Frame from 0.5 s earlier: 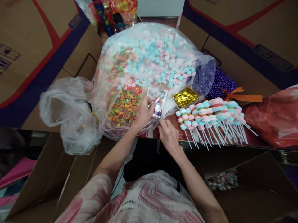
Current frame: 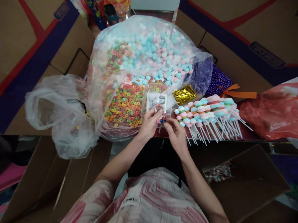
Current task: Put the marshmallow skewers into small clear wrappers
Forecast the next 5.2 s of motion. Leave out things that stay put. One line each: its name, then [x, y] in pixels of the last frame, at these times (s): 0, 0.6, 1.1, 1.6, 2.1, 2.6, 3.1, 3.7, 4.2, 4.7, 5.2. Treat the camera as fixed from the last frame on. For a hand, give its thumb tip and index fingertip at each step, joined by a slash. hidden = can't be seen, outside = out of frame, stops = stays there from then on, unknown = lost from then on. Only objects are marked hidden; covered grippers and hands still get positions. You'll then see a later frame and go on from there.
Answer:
small clear printed wrapper: [160, 116] [167, 112] [171, 113] [176, 117] [182, 121] [172, 109] [172, 108] [172, 108] [173, 110] [173, 111] [172, 109]
pastel marshmallow skewer: hidden hidden hidden hidden hidden hidden [194, 121] [191, 120] [188, 123] [184, 123] [178, 120]
left hand: [166, 111]/[163, 112] [169, 111]/[165, 112] [171, 108]/[167, 109] [174, 113]/[172, 116] [181, 116]/[175, 118] [169, 101]/[167, 106] [169, 98]/[166, 105] [171, 99]/[167, 106] [175, 103]/[168, 107] [174, 101]/[171, 108] [181, 106]/[175, 109]
right hand: [165, 123]/[164, 121] [173, 115]/[172, 117] [175, 116]/[174, 121] [186, 117]/[182, 121] [195, 121]/[191, 134] [209, 122]/[206, 124] [203, 131]/[198, 129] [201, 130]/[198, 129] [199, 131]/[195, 132] [193, 131]/[188, 129] [186, 132]/[177, 121]

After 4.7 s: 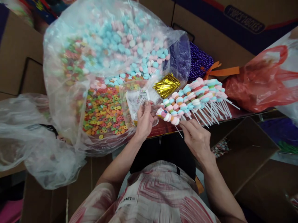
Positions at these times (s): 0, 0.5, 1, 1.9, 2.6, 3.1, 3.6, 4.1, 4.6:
small clear printed wrapper: [154, 108] [153, 106] [153, 106] [153, 104] [153, 105] [153, 101] [151, 98] [149, 99] [149, 99]
pastel marshmallow skewer: [170, 118] [163, 115] [163, 117] [163, 115] [164, 116] [164, 115] [164, 113] stops
left hand: [152, 98]/[153, 105] [160, 101]/[157, 105] [159, 102]/[158, 106] [158, 101]/[158, 106] [159, 101]/[160, 108] [161, 103]/[160, 108] [160, 103]/[159, 106] [157, 102]/[159, 105] [157, 103]/[160, 106]
right hand: [181, 124]/[176, 123] [174, 126]/[162, 117] [168, 126]/[161, 116] [167, 126]/[160, 117] [169, 122]/[165, 113] [170, 120]/[163, 113] [167, 119]/[164, 112] [165, 118]/[166, 111] [166, 116]/[164, 113]

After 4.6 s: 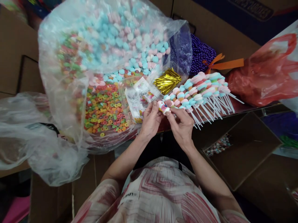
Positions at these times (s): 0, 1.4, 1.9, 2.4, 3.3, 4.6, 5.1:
small clear printed wrapper: [149, 95] [152, 96] [153, 100] [152, 101] [152, 106] [155, 105] [156, 103]
pastel marshmallow skewer: [164, 108] [166, 109] [169, 111] [180, 110] [177, 102] [178, 100] [179, 99]
left hand: [159, 99]/[162, 102] [162, 99]/[163, 103] [155, 96]/[157, 98] [148, 92]/[147, 96] [142, 97]/[142, 104] [147, 99]/[145, 104] [146, 95]/[145, 101]
right hand: [168, 112]/[166, 109] [168, 111]/[167, 111] [170, 115]/[169, 107] [164, 117]/[167, 112] [162, 109]/[166, 110] [163, 106]/[168, 109] [169, 104]/[170, 104]

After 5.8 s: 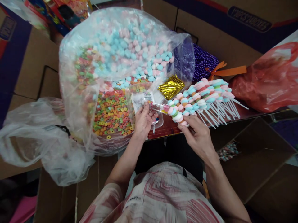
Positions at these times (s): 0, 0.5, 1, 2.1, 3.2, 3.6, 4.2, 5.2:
small clear printed wrapper: [159, 107] [160, 110] [158, 109] [155, 111] [152, 101] [151, 99] [153, 104] [152, 106]
pastel marshmallow skewer: [177, 116] [174, 118] [171, 117] [166, 117] [163, 114] [163, 113] [164, 114] [160, 112]
left hand: [149, 99]/[149, 105] [156, 102]/[153, 107] [153, 100]/[152, 106] [150, 101]/[151, 106] [162, 106]/[160, 105] [166, 110]/[162, 108] [164, 108]/[162, 110] [152, 98]/[154, 102]
right hand: [180, 125]/[177, 119] [175, 127]/[175, 119] [177, 123]/[173, 118] [174, 122]/[168, 116] [169, 123]/[171, 120] [172, 122]/[170, 127] [170, 120]/[173, 126] [168, 121]/[170, 127]

